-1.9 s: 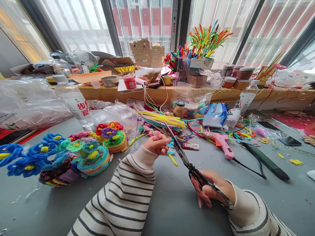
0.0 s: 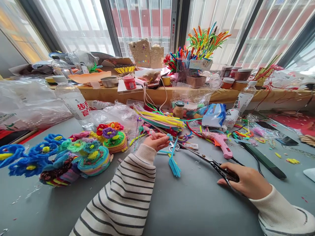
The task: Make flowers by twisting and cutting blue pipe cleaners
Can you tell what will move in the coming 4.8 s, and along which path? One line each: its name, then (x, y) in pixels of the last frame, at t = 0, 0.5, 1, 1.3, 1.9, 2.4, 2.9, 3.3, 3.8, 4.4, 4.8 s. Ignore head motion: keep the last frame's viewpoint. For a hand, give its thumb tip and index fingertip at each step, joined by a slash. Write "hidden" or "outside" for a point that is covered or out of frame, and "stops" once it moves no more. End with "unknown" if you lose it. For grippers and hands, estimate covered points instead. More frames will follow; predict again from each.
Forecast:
large black-handled scissors: (217, 167) (224, 170) stops
folded light-blue pipe cleaner bundle: (174, 165) (174, 165) (174, 165) (174, 165) (174, 165) (174, 165) (174, 165) (174, 165) (168, 162) (174, 154) (175, 153)
tiny light-blue pipe cleaner offcut: hidden hidden hidden (174, 143) (173, 145) (173, 145) (225, 124) hidden hidden hidden hidden
left hand: (169, 138)/(167, 137) (169, 140)/(167, 139) (172, 141)/(168, 141) (176, 147)/(171, 147) (174, 145)/(171, 146) (174, 142)/(170, 144) (174, 143)/(170, 147) (176, 150)/(164, 154) (173, 154)/(166, 157) (177, 142)/(173, 144) (176, 142)/(176, 146)
right hand: (219, 180)/(221, 171) (237, 188)/(236, 177) (235, 178)/(232, 174) (179, 157)/(178, 142) (174, 148)/(172, 145) (175, 145)/(175, 145) (225, 126)/(226, 125) (237, 132)/(232, 127) (214, 130)/(207, 127) (174, 150)/(170, 155) (173, 154)/(170, 157)

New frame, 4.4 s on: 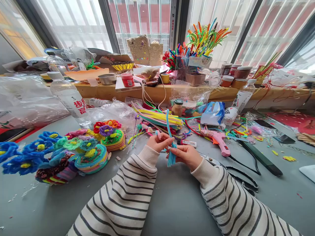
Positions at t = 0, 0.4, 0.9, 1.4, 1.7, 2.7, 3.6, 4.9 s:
folded light-blue pipe cleaner bundle: (172, 152) (173, 151) (174, 150) (174, 149) (173, 148) (177, 135) (179, 143) (181, 145)
left hand: (176, 140)/(172, 142) (175, 140)/(174, 144) (175, 142)/(177, 144) (175, 143)/(177, 145) (173, 139)/(174, 141) (169, 136)/(169, 133) (182, 148)/(180, 151) (187, 152)/(186, 160)
right hand: (172, 148)/(168, 153) (172, 152)/(168, 155) (175, 149)/(168, 153) (175, 150)/(168, 154) (174, 151)/(168, 153) (181, 140)/(180, 137) (182, 144)/(183, 146) (182, 145)/(182, 149)

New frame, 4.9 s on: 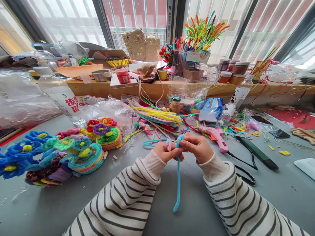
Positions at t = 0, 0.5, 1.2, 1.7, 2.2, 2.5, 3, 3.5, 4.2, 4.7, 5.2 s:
large black-handled scissors: (236, 173) (236, 173) (236, 173) (223, 166) (228, 169) (230, 169) (221, 174) (213, 170) (208, 168) (208, 167) (205, 168)
folded light-blue pipe cleaner bundle: (179, 142) (177, 140) (173, 139) (172, 137) (172, 137) (171, 138) (171, 141) stops
left hand: (185, 150)/(185, 157) (181, 143)/(182, 151) (177, 140)/(176, 149) (175, 139)/(175, 146) (175, 138)/(175, 146) (176, 138)/(177, 145) (178, 141)/(181, 147) (178, 142)/(182, 149) (180, 144)/(183, 152) stops
right hand: (180, 143)/(180, 147) (184, 137)/(183, 144) (241, 180)/(234, 168) (239, 184)/(237, 181) (237, 187)/(232, 182) (264, 193)/(226, 180) (258, 201)/(217, 187) (247, 193)/(210, 183) (244, 191)/(208, 182) (228, 184)/(213, 185) (228, 187)/(212, 188)

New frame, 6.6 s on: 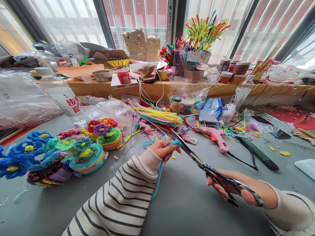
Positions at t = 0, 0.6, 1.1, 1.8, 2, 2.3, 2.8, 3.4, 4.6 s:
large black-handled scissors: (208, 170) (207, 171) (212, 163) (219, 159) (221, 158) (220, 159) (218, 160) stops
folded light-blue pipe cleaner bundle: (174, 144) (174, 144) (173, 143) (158, 127) (157, 128) (159, 128) (165, 129) (160, 132) (168, 134)
left hand: (179, 145)/(180, 153) (178, 145)/(179, 154) (174, 136)/(180, 147) (162, 128)/(162, 128) (160, 128)/(159, 129) (165, 131)/(161, 130) (167, 133)/(164, 132) (165, 132)/(158, 137) (164, 133)/(164, 132)
right hand: (246, 194)/(210, 187) (221, 187)/(221, 192) (227, 181)/(221, 183) (227, 172)/(225, 166) (232, 169)/(227, 164) (233, 167)/(227, 162) (167, 139)/(167, 140) (166, 142)/(166, 143) (167, 142)/(169, 143)

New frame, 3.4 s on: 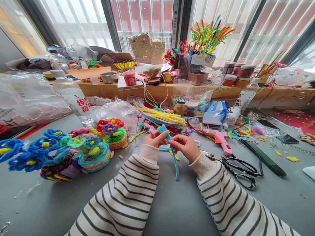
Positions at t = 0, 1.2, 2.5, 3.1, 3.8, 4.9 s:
folded light-blue pipe cleaner bundle: (165, 133) (173, 134) (186, 128) (183, 129) (174, 137) (174, 139)
left hand: (169, 133)/(163, 138) (169, 134)/(169, 133) (175, 140)/(174, 144) (177, 140)/(176, 144) (180, 142)/(176, 141) (181, 145)/(177, 145)
right hand: (170, 142)/(171, 144) (171, 142)/(173, 143) (184, 131)/(185, 134) (180, 134)/(182, 136) (177, 137)/(178, 138) (178, 136)/(181, 138)

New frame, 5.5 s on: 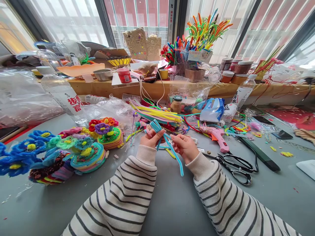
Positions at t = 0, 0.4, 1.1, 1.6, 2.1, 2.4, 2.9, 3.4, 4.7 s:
folded light-blue pipe cleaner bundle: (157, 128) (159, 128) (173, 136) (178, 131) (178, 131) (178, 130) (171, 135) (173, 139) (170, 135)
left hand: (165, 130)/(163, 133) (166, 130)/(163, 132) (173, 139)/(168, 141) (168, 134)/(163, 135) (169, 133)/(165, 134) (176, 143)/(170, 139) (171, 137)/(170, 137) (179, 148)/(176, 146) (171, 137)/(169, 137)
right hand: (171, 136)/(175, 142) (173, 135)/(176, 141) (170, 146)/(174, 149) (175, 135)/(178, 140) (174, 136)/(178, 140) (175, 135)/(178, 140) (169, 145)/(173, 147) (176, 136)/(179, 139) (169, 143)/(170, 144)

